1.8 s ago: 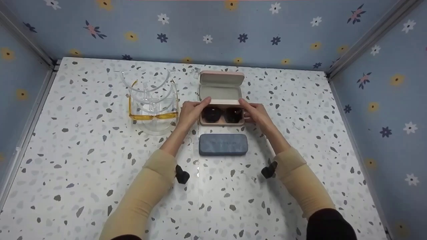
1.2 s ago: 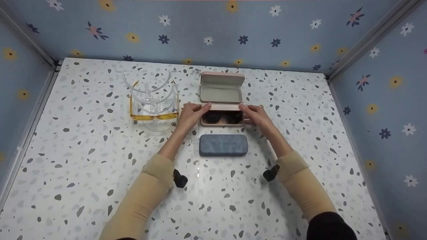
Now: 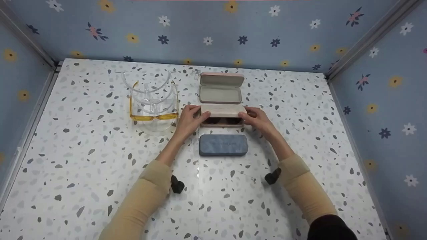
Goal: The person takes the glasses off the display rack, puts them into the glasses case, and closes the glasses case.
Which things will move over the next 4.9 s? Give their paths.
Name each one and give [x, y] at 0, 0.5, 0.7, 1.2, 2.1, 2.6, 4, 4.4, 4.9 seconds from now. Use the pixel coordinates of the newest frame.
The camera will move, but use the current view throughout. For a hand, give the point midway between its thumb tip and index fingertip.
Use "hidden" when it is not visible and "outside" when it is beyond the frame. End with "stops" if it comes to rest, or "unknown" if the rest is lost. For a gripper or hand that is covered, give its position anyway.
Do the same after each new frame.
beige glasses case: [222, 116] [223, 117] [223, 118] [223, 123] [221, 126] stops
left hand: [200, 107] [202, 113] [202, 114] [201, 117] [198, 119] [191, 120] [121, 104] [127, 108] [128, 110]
right hand: [234, 108] [234, 113] [233, 114] [233, 119] [233, 121] [236, 109] [176, 102] [172, 105] [172, 107]

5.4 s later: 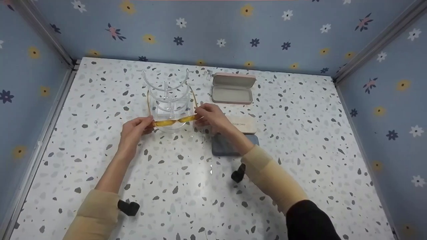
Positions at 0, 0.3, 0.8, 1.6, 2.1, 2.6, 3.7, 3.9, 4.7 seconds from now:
yellow glasses: [176, 121] [182, 125] [195, 135] [216, 138] [228, 138] [232, 136] [237, 134] stops
left hand: [149, 115] [156, 123] [171, 136] [190, 135] [201, 128] [205, 124] [211, 122] [212, 123] [213, 127]
right hand: [191, 108] [196, 110] [207, 114] [230, 120] [243, 124] [249, 126] [252, 126] stops

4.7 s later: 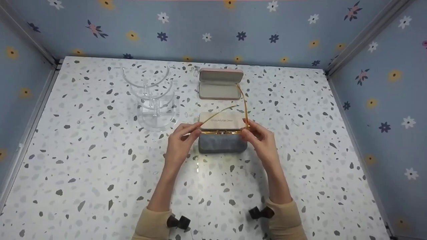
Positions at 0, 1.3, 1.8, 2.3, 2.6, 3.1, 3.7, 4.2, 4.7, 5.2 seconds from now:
yellow glasses: [222, 132] [221, 132] [221, 132] [220, 133] [220, 134] [222, 135] [224, 121] [225, 104] [225, 93] [224, 88]
left hand: [197, 124] [198, 126] [197, 125] [196, 126] [195, 127] [197, 128] [199, 113] [199, 97] [201, 88] [200, 82]
right hand: [238, 122] [237, 122] [235, 124] [234, 127] [234, 128] [236, 128] [237, 115] [239, 99] [239, 89] [236, 83]

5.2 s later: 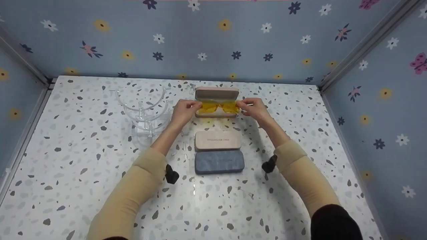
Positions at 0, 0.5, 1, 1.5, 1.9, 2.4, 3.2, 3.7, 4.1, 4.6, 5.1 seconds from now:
left hand: [196, 101] [195, 99] [195, 101] [195, 101] [195, 102] [194, 94] [189, 88] [190, 90] [192, 92] [195, 94] [193, 96]
right hand: [232, 101] [229, 101] [228, 102] [228, 102] [229, 102] [233, 93] [230, 93] [229, 93] [227, 95] stops

